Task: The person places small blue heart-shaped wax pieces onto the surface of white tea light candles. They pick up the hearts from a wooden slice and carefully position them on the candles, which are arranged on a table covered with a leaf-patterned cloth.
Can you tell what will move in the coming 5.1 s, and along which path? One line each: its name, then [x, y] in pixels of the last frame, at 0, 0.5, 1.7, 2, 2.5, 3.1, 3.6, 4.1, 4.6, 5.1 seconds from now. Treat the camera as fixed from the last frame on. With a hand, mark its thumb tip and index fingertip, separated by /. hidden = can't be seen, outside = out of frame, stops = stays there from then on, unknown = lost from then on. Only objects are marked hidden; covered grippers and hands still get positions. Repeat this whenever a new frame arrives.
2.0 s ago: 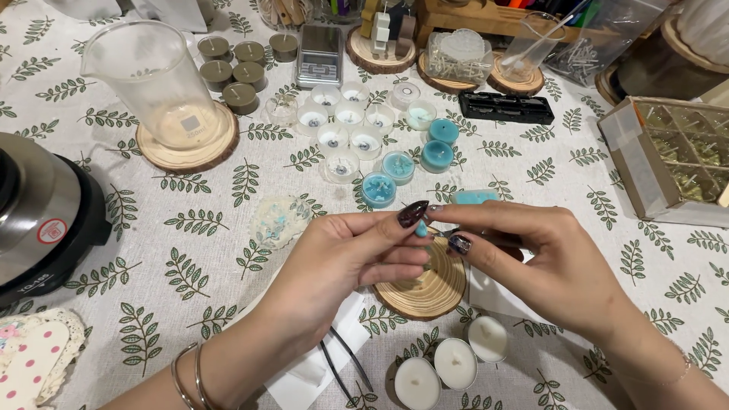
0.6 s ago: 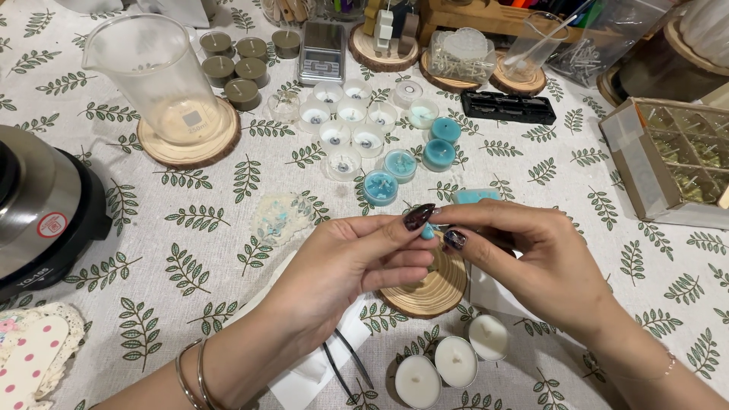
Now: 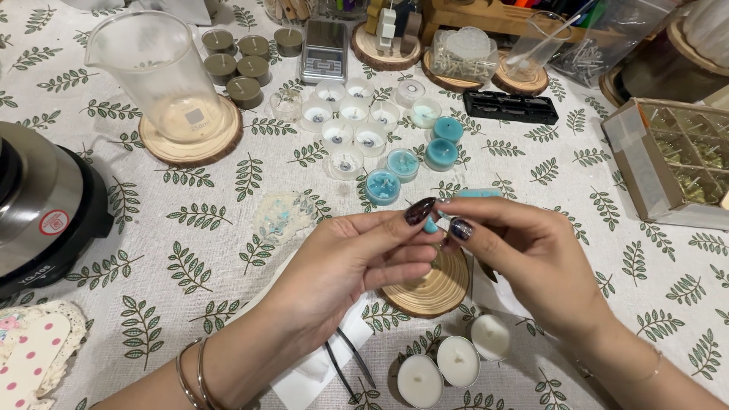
silver craft knife: [487, 229] [444, 194] [433, 198] [435, 193] [444, 188] [494, 198] [531, 209] [501, 226] stops
blue wax heart: [429, 224] [357, 149] [356, 142] [358, 145] [360, 151] [409, 173] [446, 235] [451, 243] stops
left hand: [405, 219]/[430, 228] [336, 149]/[358, 152] [331, 142]/[357, 148] [332, 143]/[358, 150] [334, 155]/[361, 159] [382, 192]/[401, 177] [422, 244]/[440, 237] [429, 251]/[441, 245] stops
right hand: [468, 233]/[446, 207] [423, 196]/[402, 175] [419, 206]/[394, 186] [417, 202]/[401, 177] [427, 193]/[417, 168] [486, 207]/[483, 175] [509, 226]/[491, 207] [517, 241]/[493, 228] [510, 244]/[485, 228] [505, 246]/[483, 228]

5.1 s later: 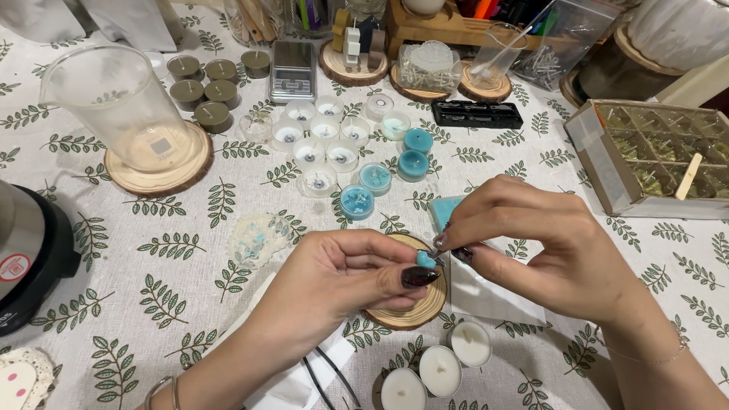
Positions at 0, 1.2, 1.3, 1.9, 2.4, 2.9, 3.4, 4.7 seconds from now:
silver craft knife: [469, 241] [479, 211] [478, 211] [412, 224] [407, 220] [415, 212] [412, 212] [446, 216]
blue wax heart: [426, 260] [413, 235] [400, 219] [334, 157] [331, 157] [333, 160] [339, 165] [351, 179]
tea light cup of blue wax shavings: [357, 200] [357, 200] [357, 200] [357, 200] [357, 200] [357, 200] [364, 204] [381, 212]
left hand: [406, 271]/[419, 262] [391, 253]/[410, 241] [382, 239]/[403, 230] [318, 178]/[341, 169] [317, 177]/[340, 169] [320, 181]/[342, 173] [326, 184]/[350, 176] [337, 199]/[357, 190]
right hand: [475, 258]/[452, 242] [465, 227]/[451, 203] [461, 223]/[447, 201] [406, 225]/[395, 209] [402, 223]/[391, 209] [413, 210]/[405, 197] [415, 203]/[410, 197] [448, 208]/[443, 203]

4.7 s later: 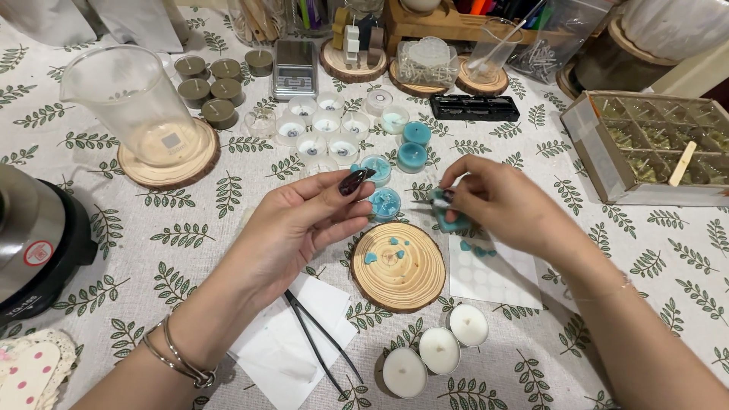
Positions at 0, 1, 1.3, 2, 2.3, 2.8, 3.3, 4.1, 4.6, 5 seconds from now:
silver craft knife: [449, 205] [498, 203] [515, 202] stops
blue wax heart: [357, 170] [390, 194] [406, 200] [490, 303] [481, 319] stops
left hand: [343, 188]/[362, 181] [309, 165]/[381, 198] [324, 173]/[394, 205] [330, 169]/[391, 193] [332, 171]/[394, 192] [336, 178]/[395, 190] [333, 175]/[388, 189] [391, 249]/[402, 213] [425, 281]/[430, 248] [457, 399]/[443, 302]
right hand: [450, 197]/[445, 193] [430, 214]/[433, 178] [413, 216]/[414, 186] [497, 314]/[488, 292] [490, 334]/[480, 311] [499, 343]/[487, 310] [488, 350]/[494, 295] [486, 269]/[486, 244] [475, 257]/[474, 239] [473, 258]/[471, 242]

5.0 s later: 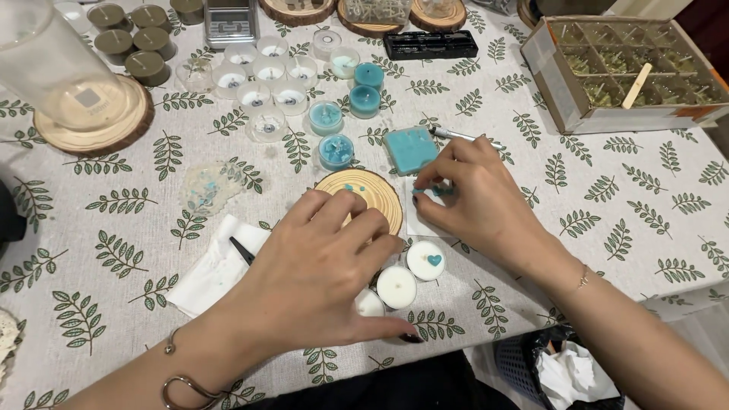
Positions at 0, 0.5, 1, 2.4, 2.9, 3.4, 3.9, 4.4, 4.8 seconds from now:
blue wax heart: [434, 260] [434, 260] hidden [430, 257] [412, 159] [367, 138] stops
blue wax heart: [418, 192] [416, 192] [417, 254] [412, 257] [394, 157] [353, 136] stops
white tea light candle: [425, 260] [425, 260] [425, 260] [422, 258] [404, 161] [360, 138] stops
left hand: [407, 334]/[392, 244] [404, 319]/[383, 248] [393, 319]/[380, 243] [233, 122]/[228, 78] [151, 92]/[163, 58] [167, 102]/[168, 57] [199, 109]/[174, 57] [369, 327]/[375, 229] [387, 334]/[390, 234]
right hand: [427, 201]/[425, 186] [425, 204]/[419, 187] [428, 270]/[423, 248] [433, 287]/[415, 216] [410, 190]/[399, 124] [369, 165]/[357, 107] [432, 145]/[428, 121] [445, 205]/[442, 186] [438, 209]/[432, 191]

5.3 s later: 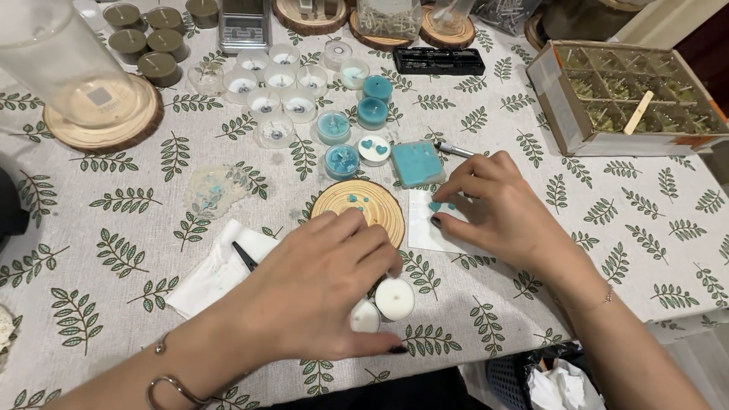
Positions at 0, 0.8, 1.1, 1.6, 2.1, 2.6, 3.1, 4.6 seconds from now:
blue wax heart: [435, 206] [425, 268] [411, 283] [407, 279] [403, 283] [406, 282] [408, 274] [408, 274]
small blue wax heart: [451, 206] [451, 206] [451, 206] [451, 206] [451, 206] [451, 206] [451, 206] [405, 277]
white tea light candle: [394, 298] [396, 291] [399, 290] [398, 289] [399, 290] [401, 290] [403, 285] [402, 283]
left hand: [393, 346]/[388, 272] [397, 324]/[401, 238] [400, 321]/[409, 224] [400, 323]/[409, 229] [401, 322]/[407, 230] [401, 320]/[409, 231] [404, 318]/[413, 226] [329, 196]/[319, 110]
right hand: [444, 222]/[443, 203] [432, 282]/[430, 259] [415, 301]/[414, 277] [433, 293]/[423, 269] [430, 302]/[419, 282] [438, 300]/[423, 277] [482, 220]/[474, 205] [410, 287]/[400, 271]

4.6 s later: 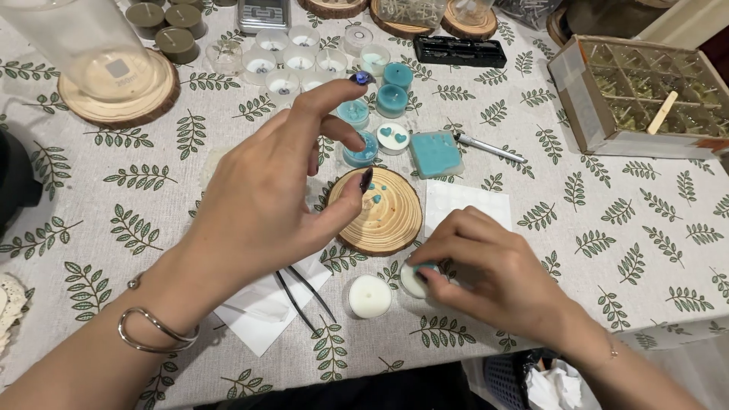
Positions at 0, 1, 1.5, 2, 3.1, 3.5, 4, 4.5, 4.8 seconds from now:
blue wax heart: [425, 266] [425, 266] hidden hidden [426, 267] [431, 272] [429, 277] stops
left hand: [354, 180]/[354, 89] [356, 188]/[359, 97] [326, 146]/[308, 57] [306, 121]/[276, 21] [319, 134]/[295, 38] stops
right hand: [426, 279]/[417, 262] [431, 300]/[424, 277] [437, 289]/[424, 267] [430, 299]/[417, 278] [445, 284]/[427, 258] [443, 292]/[427, 264] [451, 299]/[439, 271] [452, 313]/[433, 288] [460, 303]/[441, 282]

